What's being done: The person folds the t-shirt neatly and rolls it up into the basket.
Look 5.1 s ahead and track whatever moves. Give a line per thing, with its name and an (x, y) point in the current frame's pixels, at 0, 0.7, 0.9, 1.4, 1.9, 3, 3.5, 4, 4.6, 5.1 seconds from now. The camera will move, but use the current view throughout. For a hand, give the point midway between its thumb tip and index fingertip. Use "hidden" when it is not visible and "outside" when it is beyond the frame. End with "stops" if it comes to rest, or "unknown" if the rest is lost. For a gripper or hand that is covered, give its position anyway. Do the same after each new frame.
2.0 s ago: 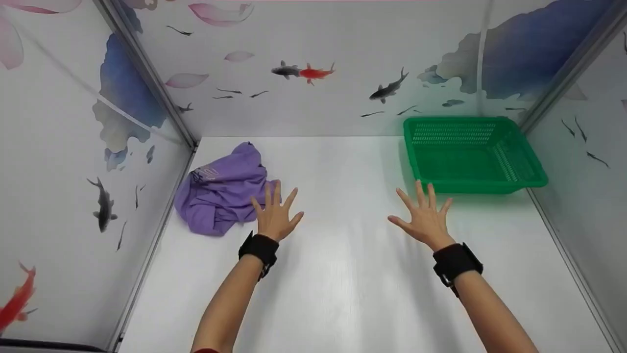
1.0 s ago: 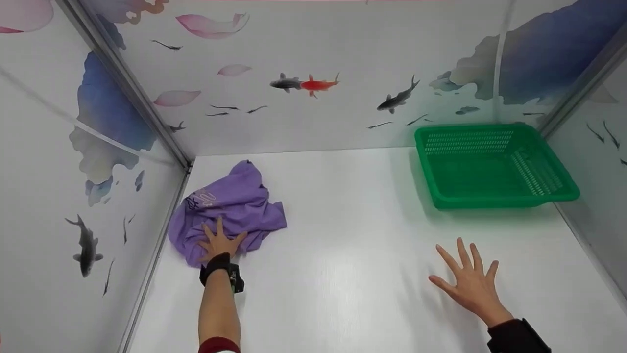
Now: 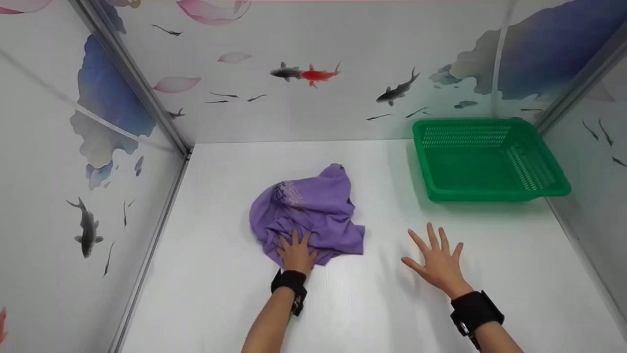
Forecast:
purple t-shirt: (309, 216) (349, 231) (348, 232) (353, 234) (355, 233) (359, 246) (354, 253) stops
left hand: (318, 241) (327, 252) (311, 252) (289, 241) (283, 256) (248, 269) (260, 271) (287, 212) (302, 215) (301, 225)
right hand: (411, 246) (404, 254) (403, 258) (437, 233) (470, 214) (491, 249) unknown

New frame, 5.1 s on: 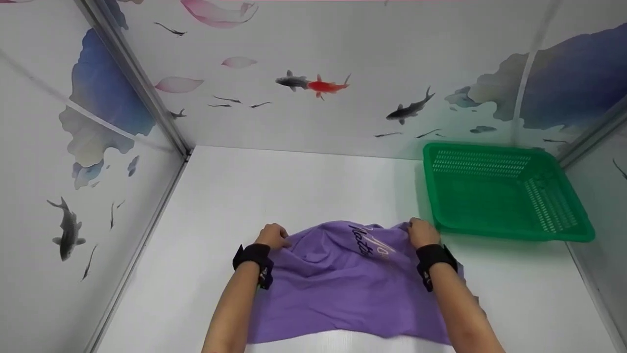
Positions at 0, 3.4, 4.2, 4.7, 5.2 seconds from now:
purple t-shirt: (343, 280) (327, 261) (328, 259) (324, 251) (328, 260)
left hand: (295, 242) (246, 205) (255, 251) (272, 261) (269, 282)
right hand: (414, 226) (410, 228) (388, 213) (411, 248) (430, 285)

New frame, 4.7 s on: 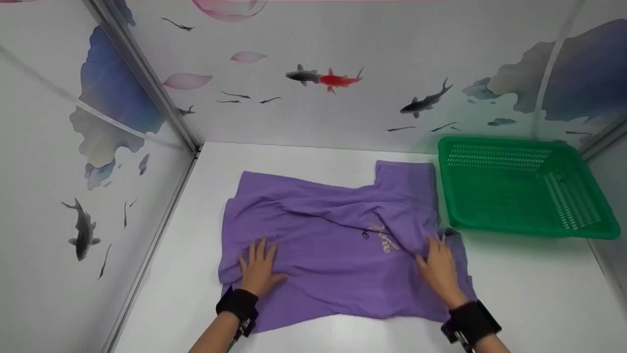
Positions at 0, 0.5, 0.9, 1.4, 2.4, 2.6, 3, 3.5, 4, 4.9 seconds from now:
purple t-shirt: (338, 249) (342, 258) (340, 259) (336, 255) (340, 258) (337, 257) (337, 259) (339, 261) (335, 267) (335, 265)
left hand: (285, 259) (282, 280) (284, 278) (280, 281) (230, 288) (220, 308) (221, 314) (216, 317) (203, 316) (204, 306)
right hand: (427, 246) (447, 283) (407, 225) (397, 218) (480, 304) unknown

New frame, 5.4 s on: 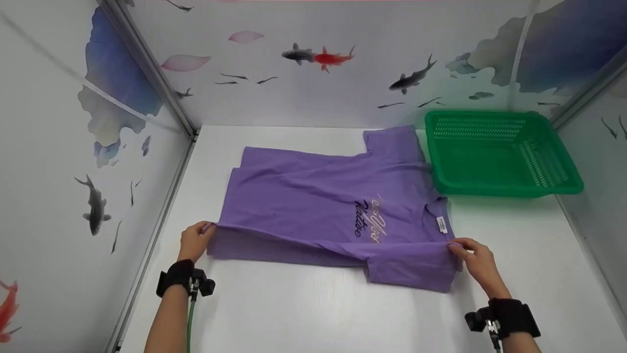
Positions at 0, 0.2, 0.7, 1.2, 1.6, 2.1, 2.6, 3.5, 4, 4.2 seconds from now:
left hand: (220, 228) (227, 220) (237, 220) (242, 236) (254, 232) (354, 265) (374, 280) (384, 263) (376, 223) (372, 210)
right hand: (452, 245) (448, 238) (448, 238) (443, 244) (453, 257) (440, 288) (439, 289) (450, 268) (447, 224) (438, 212)

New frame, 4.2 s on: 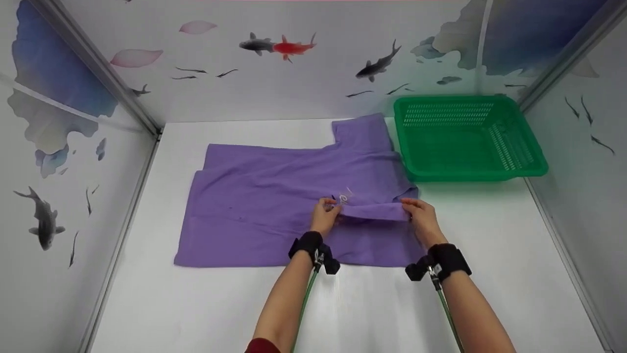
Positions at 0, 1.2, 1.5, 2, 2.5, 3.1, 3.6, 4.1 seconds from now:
purple t-shirt: (302, 205) (306, 206) (306, 210) (308, 221) stops
right hand: (408, 202) (422, 252) (425, 259) (431, 268) (412, 213) (394, 173) stops

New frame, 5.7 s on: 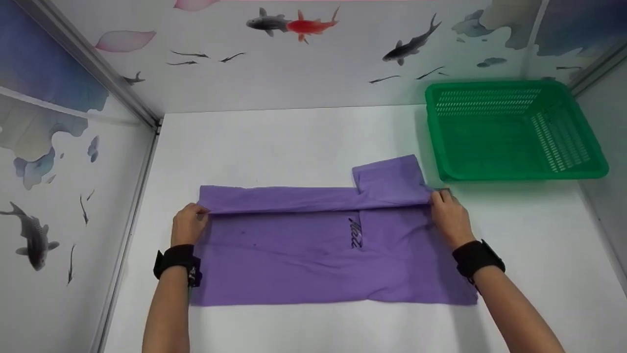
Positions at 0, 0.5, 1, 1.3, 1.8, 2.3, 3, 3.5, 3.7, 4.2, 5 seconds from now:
purple t-shirt: (328, 245) (330, 247) (328, 247) (333, 250) (319, 246) (333, 252) (328, 242) (325, 241) (331, 248) (328, 248) (307, 227)
left hand: (213, 213) (214, 225) (291, 181) (348, 176) (365, 181) (372, 182) (374, 254) (360, 265) (330, 251) (270, 247) (261, 255)
right hand: (439, 200) (444, 218) (427, 187) (415, 171) (411, 168) (422, 184) (439, 272) (423, 284) (416, 275) (387, 262) (376, 212)

